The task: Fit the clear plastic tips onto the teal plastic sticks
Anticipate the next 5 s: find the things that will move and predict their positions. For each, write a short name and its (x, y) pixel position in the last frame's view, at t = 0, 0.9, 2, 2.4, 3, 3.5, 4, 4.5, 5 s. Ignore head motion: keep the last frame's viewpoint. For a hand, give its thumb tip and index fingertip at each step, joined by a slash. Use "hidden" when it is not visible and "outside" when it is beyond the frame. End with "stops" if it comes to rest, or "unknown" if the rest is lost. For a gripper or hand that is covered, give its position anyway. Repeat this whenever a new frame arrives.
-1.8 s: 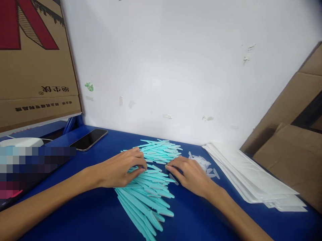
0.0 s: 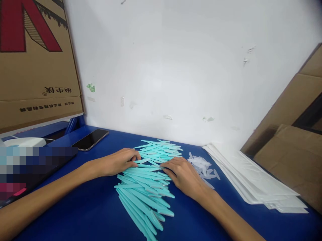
small bunch of teal plastic sticks: (147, 165) (155, 163) stops
small bunch of clear plastic tips: hidden hidden (173, 175) (175, 177) (175, 177) (178, 176) (189, 182) (189, 183) (196, 185)
left hand: (138, 163)/(138, 163) (151, 164)/(154, 161) (147, 167)/(146, 168) (147, 166)/(149, 167) (147, 170)/(152, 168) (146, 172)/(152, 170) (146, 171)/(152, 169) (147, 171)/(152, 169) (145, 159)/(148, 161)
right hand: (164, 169)/(160, 168) (164, 167)/(159, 163) (174, 170)/(173, 173) (174, 170)/(170, 168) (175, 180)/(169, 168) (176, 177)/(170, 171) (188, 170)/(183, 175) (183, 185)/(180, 172) (185, 172)/(184, 173)

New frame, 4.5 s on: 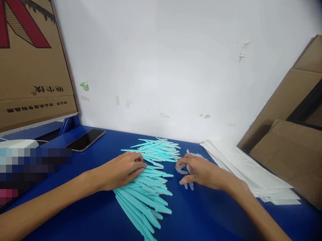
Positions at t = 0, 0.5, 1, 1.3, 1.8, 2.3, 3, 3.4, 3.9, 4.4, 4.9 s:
small bunch of clear plastic tips: (187, 181) (193, 182) stops
left hand: (144, 170)/(150, 168) (142, 158)/(145, 160) (141, 158)/(144, 155) (145, 149)/(149, 143) (164, 139)/(164, 135) (142, 158)/(145, 144) (142, 154)/(148, 144) (139, 155)/(148, 148) (141, 156)/(157, 141) (142, 156)/(152, 148) (144, 154)/(149, 152)
right hand: (180, 183)/(177, 170) (183, 170)/(182, 171) (188, 167)/(186, 170) (183, 159)/(183, 164) (187, 152)/(185, 156) (183, 162)/(182, 159) (185, 164)/(182, 162) (187, 164)/(183, 162) (169, 158)/(170, 140) (161, 161)/(160, 145) (161, 159)/(158, 150)

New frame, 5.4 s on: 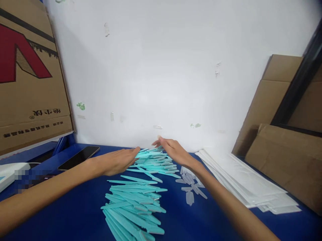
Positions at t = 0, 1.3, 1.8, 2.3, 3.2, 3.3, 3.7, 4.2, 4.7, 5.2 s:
bundle of teal plastic sticks: (145, 153) (135, 161) (132, 167) (130, 168) (135, 175) (138, 178) (136, 178) (129, 162) (135, 174) (133, 177)
left hand: (137, 160)/(139, 158) (124, 169)/(131, 164) (124, 172)/(130, 166) (126, 170)/(123, 172) unknown
right hand: (157, 140)/(151, 148) (151, 143)/(138, 147) (142, 151)/(130, 150) (135, 175)/(135, 172) (143, 177)/(136, 179) (145, 180)/(137, 177) (147, 177)/(135, 168) (177, 160)/(167, 157) (164, 170)/(155, 169) (183, 160)/(180, 164)

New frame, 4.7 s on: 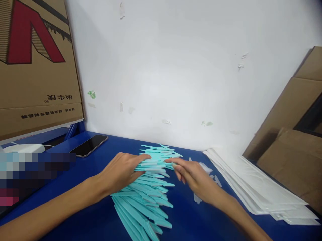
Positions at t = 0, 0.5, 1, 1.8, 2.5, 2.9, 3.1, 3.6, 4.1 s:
bundle of teal plastic sticks: (144, 166) (141, 168) (144, 174) (140, 174) (147, 178) (149, 177) (150, 178) (150, 167) (152, 172)
left hand: (137, 168)/(147, 162) (126, 169)/(141, 166) (127, 176)/(143, 171) (128, 174)/(138, 174) (157, 188)/(158, 180) (154, 185)/(152, 184) (154, 184)/(149, 186) (151, 172)/(144, 184) (153, 175)/(147, 181)
right hand: (176, 164)/(165, 163) (195, 156)/(190, 161) (175, 169)/(171, 166) (193, 159)/(192, 160) (161, 181)/(151, 166) (161, 177)/(152, 172) (162, 175)/(154, 172) (178, 160)/(175, 162) (174, 167)/(168, 167)

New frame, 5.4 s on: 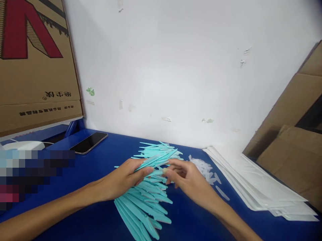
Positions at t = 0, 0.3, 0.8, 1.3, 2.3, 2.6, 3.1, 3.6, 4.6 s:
bundle of teal plastic sticks: (151, 163) (152, 165) (153, 163) (146, 154) (151, 176) (152, 178) (146, 159) (147, 163) (150, 176)
left hand: (154, 169)/(145, 180) (155, 169)/(146, 182) (155, 169)/(151, 176) (148, 156)/(143, 167) (145, 181)/(146, 181) (150, 182)/(147, 186) (147, 162)/(140, 170) (148, 166)/(143, 172) (150, 183)/(149, 178)
right hand: (165, 167)/(162, 166) (166, 164)/(162, 171) (165, 165)/(161, 167) (194, 155)/(195, 161) (160, 187)/(157, 171) (165, 178)/(158, 175) (197, 152)/(194, 154) (196, 164)/(194, 162) (165, 174)/(163, 151)

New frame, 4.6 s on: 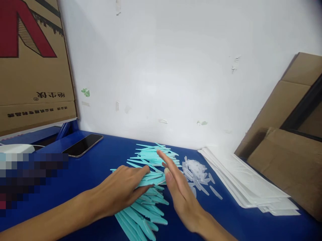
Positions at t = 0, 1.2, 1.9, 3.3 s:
left hand: (147, 186)/(146, 181) (148, 178)/(141, 174) (147, 180)/(148, 173) (146, 170)/(149, 170)
right hand: (162, 176)/(160, 153) (178, 160)/(169, 152) (165, 174)/(159, 173) (172, 170)/(168, 159)

